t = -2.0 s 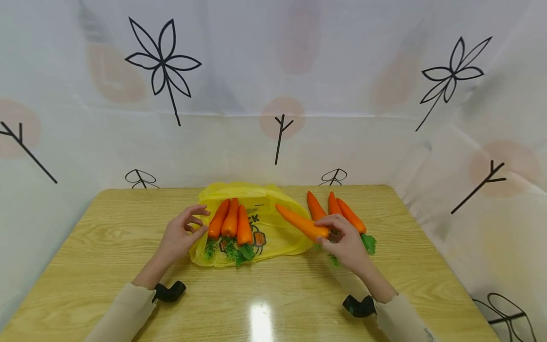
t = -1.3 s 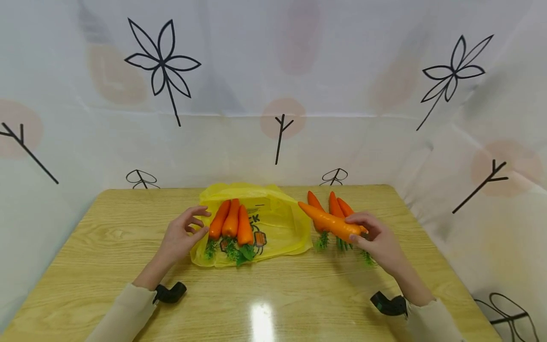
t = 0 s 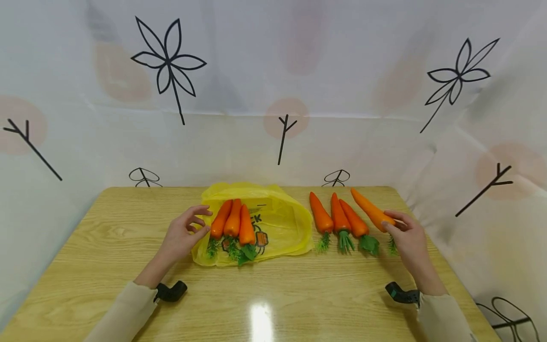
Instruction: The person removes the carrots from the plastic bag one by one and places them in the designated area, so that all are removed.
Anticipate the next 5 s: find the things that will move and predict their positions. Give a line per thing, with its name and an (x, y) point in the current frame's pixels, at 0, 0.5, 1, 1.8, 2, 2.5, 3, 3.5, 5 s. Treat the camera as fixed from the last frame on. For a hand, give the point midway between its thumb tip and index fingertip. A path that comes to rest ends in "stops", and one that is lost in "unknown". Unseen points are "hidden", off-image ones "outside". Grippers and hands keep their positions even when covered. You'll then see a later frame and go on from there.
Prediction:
light orange toy carrot: (373, 211) (369, 216) (363, 218) stops
right hand: (391, 217) (387, 222) (380, 226) (381, 222) (379, 219) (359, 216) (328, 220) (297, 226) (255, 239)

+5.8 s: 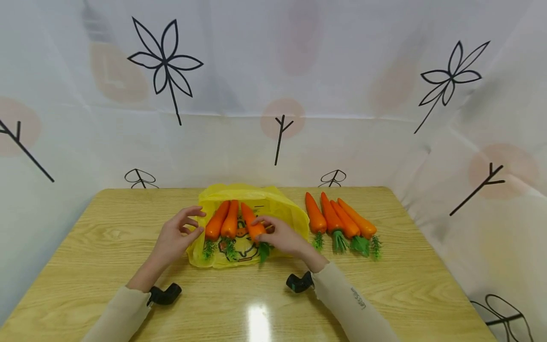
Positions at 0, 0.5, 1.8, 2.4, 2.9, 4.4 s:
orange toy carrot with broad leaves: (252, 222) (261, 219) (308, 230) (344, 225) (365, 212) (367, 216)
right hand: (260, 232) (272, 228) (328, 237) (368, 232) (383, 220) (386, 224)

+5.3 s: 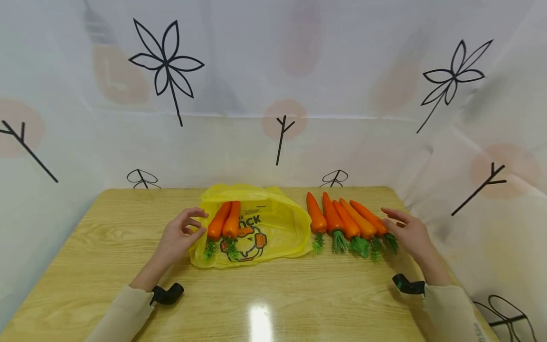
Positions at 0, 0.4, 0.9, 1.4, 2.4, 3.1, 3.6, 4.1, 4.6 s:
right hand: (391, 215) (377, 213) (346, 224) (313, 231) (266, 227) (243, 224) (239, 224) stops

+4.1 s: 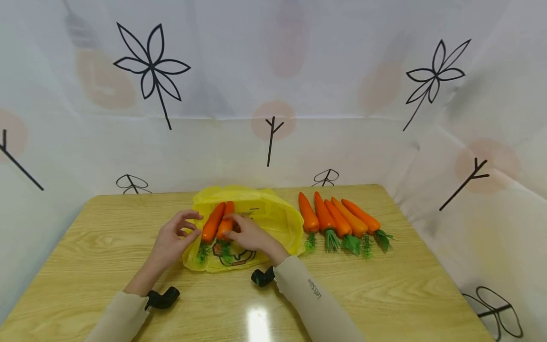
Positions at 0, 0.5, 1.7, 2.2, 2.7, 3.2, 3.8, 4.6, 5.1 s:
orange toy carrot with feathery leaves: (227, 222) (227, 222) (231, 219) (238, 219) (247, 223) (265, 224) (287, 234) (339, 218) (373, 205)
right hand: (230, 225) (228, 227) (236, 225) (243, 223) (257, 228) (277, 232) (305, 240) (363, 225) (389, 210)

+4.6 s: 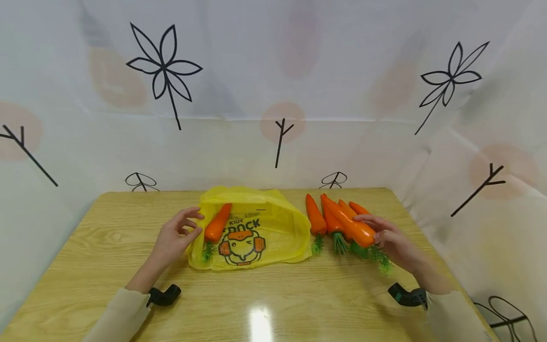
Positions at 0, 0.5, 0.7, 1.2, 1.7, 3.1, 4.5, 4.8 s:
orange toy carrot with feathery leaves: (349, 222) (383, 210) (390, 209) (387, 217) (384, 217) (389, 219) stops
right hand: (372, 230) (399, 215) (404, 212) (406, 218) (401, 222) (359, 217) (270, 232) (257, 231)

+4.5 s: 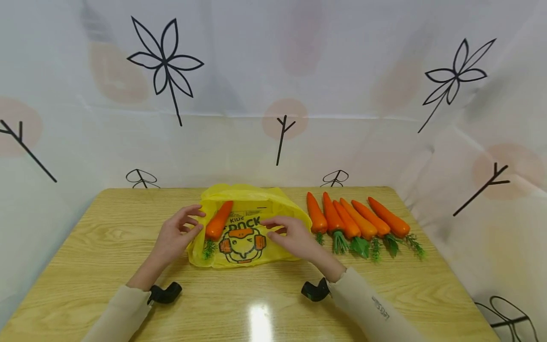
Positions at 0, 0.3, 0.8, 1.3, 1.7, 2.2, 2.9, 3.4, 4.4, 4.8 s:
orange toy carrot with feathery leaves: (219, 220) (219, 220) (219, 220) (219, 220) (220, 220) (220, 219) (223, 219) (228, 220) (243, 221) (254, 226)
right hand: (270, 230) (258, 229) (242, 227) (225, 227) (220, 228) (222, 224) (221, 230) (227, 227) (248, 229) (262, 231)

